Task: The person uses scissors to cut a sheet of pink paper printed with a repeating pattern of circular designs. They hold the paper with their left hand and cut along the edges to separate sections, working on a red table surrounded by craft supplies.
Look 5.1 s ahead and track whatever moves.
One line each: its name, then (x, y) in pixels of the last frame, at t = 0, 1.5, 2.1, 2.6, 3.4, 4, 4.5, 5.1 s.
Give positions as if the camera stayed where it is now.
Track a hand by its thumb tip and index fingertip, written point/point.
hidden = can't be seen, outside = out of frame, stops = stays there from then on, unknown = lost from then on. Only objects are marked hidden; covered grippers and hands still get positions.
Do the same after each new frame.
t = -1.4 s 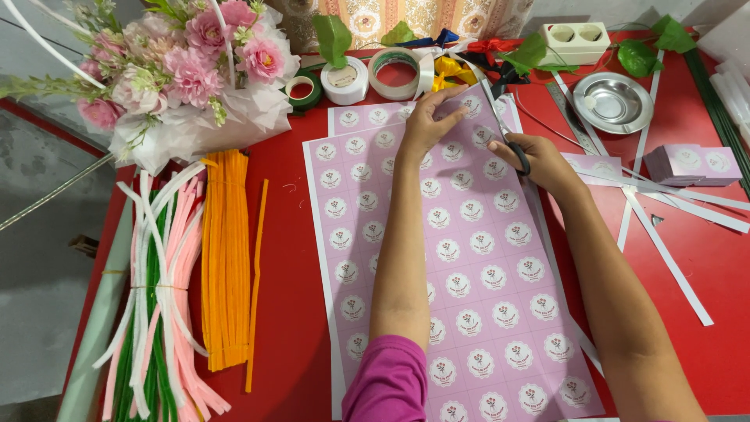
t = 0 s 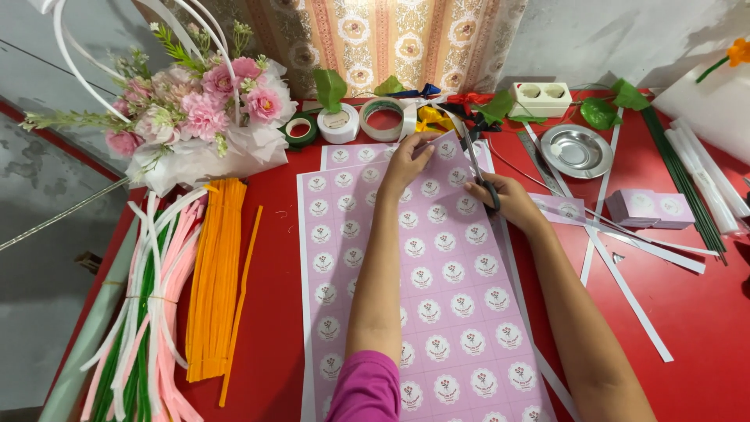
pink printed label sheet: (436, 275) (435, 276) (433, 276) (432, 284) (414, 282) (482, 315) (430, 337) (372, 317)
black-handled scissors: (480, 176) (479, 177) (478, 176) (484, 170) (498, 158) (668, 231) (590, 369) (519, 360)
left hand: (433, 149)/(441, 135) (433, 145)/(441, 132) (430, 143)/(436, 134) (442, 169)/(451, 165) outside outside (264, 392)/(285, 389) (194, 329)/(202, 329)
right hand: (464, 186)/(478, 198) (465, 192)/(477, 199) (462, 192)/(474, 198) (470, 181)/(479, 189) (481, 171)/(487, 178) (630, 238)/(641, 256) (557, 373)/(579, 370) (491, 374)/(529, 325)

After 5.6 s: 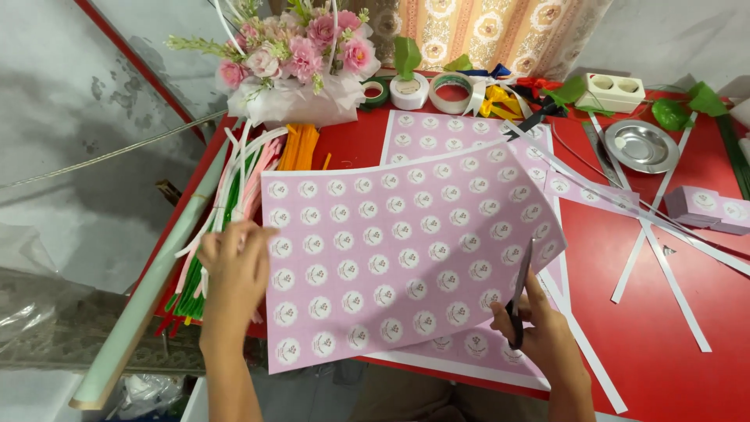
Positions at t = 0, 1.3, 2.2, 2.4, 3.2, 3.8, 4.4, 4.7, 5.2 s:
pink printed label sheet: (404, 256) (376, 240) (382, 245) (382, 246) (393, 242) stops
black-handled scissors: (517, 299) (568, 356) (625, 309) (612, 305) (575, 246) (587, 258) (591, 323) (587, 304) (582, 300)
white paper strip: (580, 340) (569, 312) (646, 263) stops
left hand: (269, 256)/(284, 241) (443, 297)/(466, 319) (454, 299)/(479, 316) (455, 302)/(482, 315) (465, 310)/(488, 325) (533, 285)/(548, 310) stops
right hand: (495, 314)/(525, 260) (565, 385)/(562, 348) (633, 335)/(614, 306) (596, 327)/(586, 292) (561, 261)/(565, 269) (581, 287)/(564, 268) (590, 357)/(559, 313) (597, 329)/(554, 311) (594, 322)/(552, 310)

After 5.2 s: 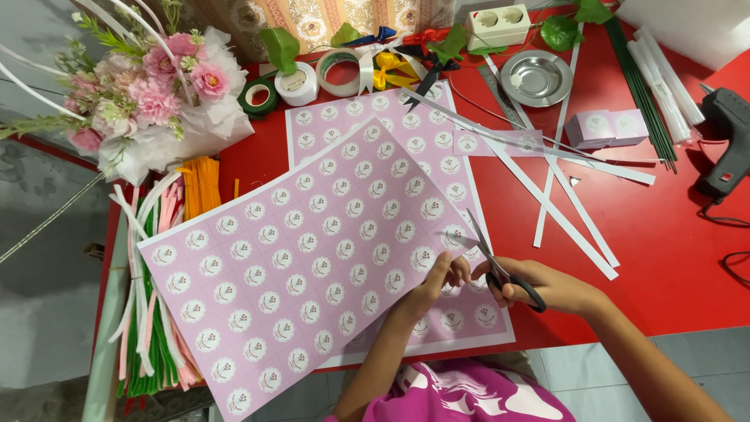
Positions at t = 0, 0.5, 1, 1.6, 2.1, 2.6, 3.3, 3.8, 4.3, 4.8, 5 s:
pink printed label sheet: (311, 256) (310, 253) (310, 253) (310, 255) (319, 247) (314, 247) (317, 246) (317, 244) (320, 244) (343, 238) (349, 237)
black-handled scissors: (493, 264) (492, 263) (492, 262) (496, 264) (498, 257) (497, 257) (495, 258) (498, 259) (503, 258) (530, 249) (536, 247)
left hand: (453, 257)/(467, 281) (452, 256)/(467, 279) (451, 255)/(467, 279) (453, 317)/(468, 316) (352, 133)/(352, 126) (353, 133)/(354, 124) (351, 134)/(353, 124) (351, 134)/(354, 125) (354, 128)/(361, 118) (363, 115)/(368, 117) (364, 117)/(366, 120)
right hand: (500, 287)/(475, 276) (501, 288)/(475, 277) (499, 287)/(475, 277) (500, 285)/(483, 289) (500, 275)/(485, 282) (496, 276)/(484, 284) (493, 277)/(484, 285) (496, 277)/(489, 288) (502, 273)/(496, 288) (529, 271)/(518, 274) (538, 271)/(523, 270)

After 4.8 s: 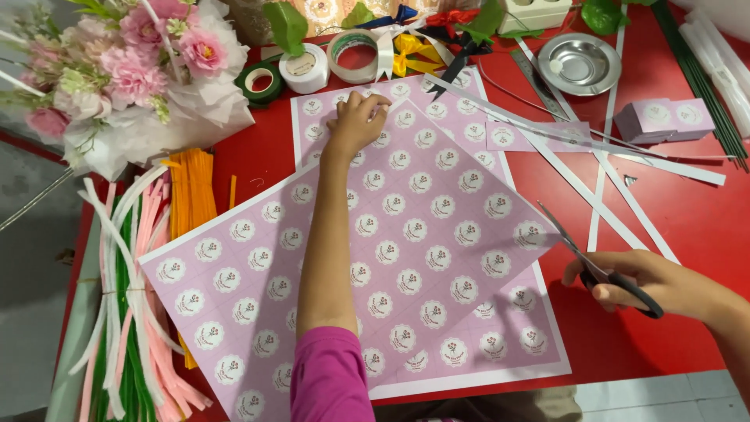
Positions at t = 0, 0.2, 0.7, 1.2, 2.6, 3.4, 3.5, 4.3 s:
left hand: (383, 107)/(387, 111) (384, 110)/(385, 113) (379, 107)/(375, 120) stops

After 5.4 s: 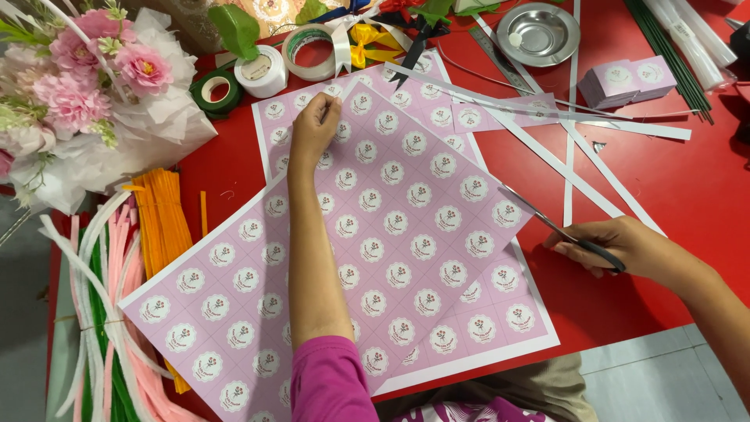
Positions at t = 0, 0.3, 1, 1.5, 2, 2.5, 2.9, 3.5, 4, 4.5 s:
black-handled scissors: (562, 233) (562, 233) (561, 233) (561, 233) (564, 231) (543, 218) stops
right hand: (565, 253)/(547, 253) (566, 252)/(550, 253) (569, 256)/(551, 251) (559, 259)/(550, 256) (563, 253)/(547, 258) (532, 235)/(551, 248) stops

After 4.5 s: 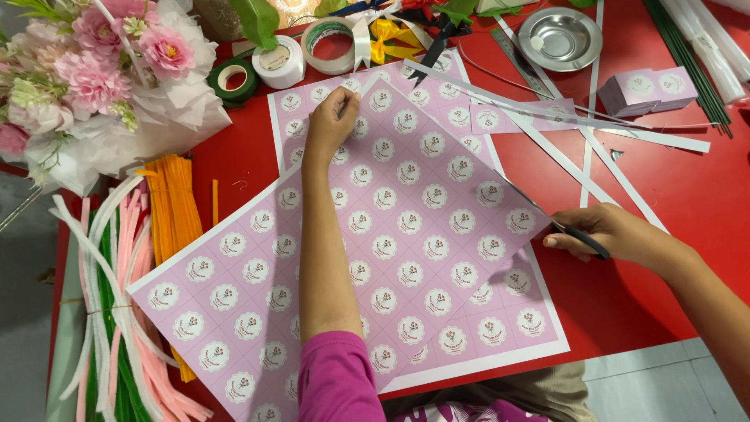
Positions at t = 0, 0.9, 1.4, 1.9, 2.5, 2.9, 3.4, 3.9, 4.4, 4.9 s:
right hand: (547, 242)/(566, 255) (546, 241)/(557, 254) (546, 240)/(560, 255) (545, 238)/(558, 254) (544, 239)/(558, 253) (550, 251)/(571, 250) (543, 230)/(548, 237) (537, 231)/(556, 242) stops

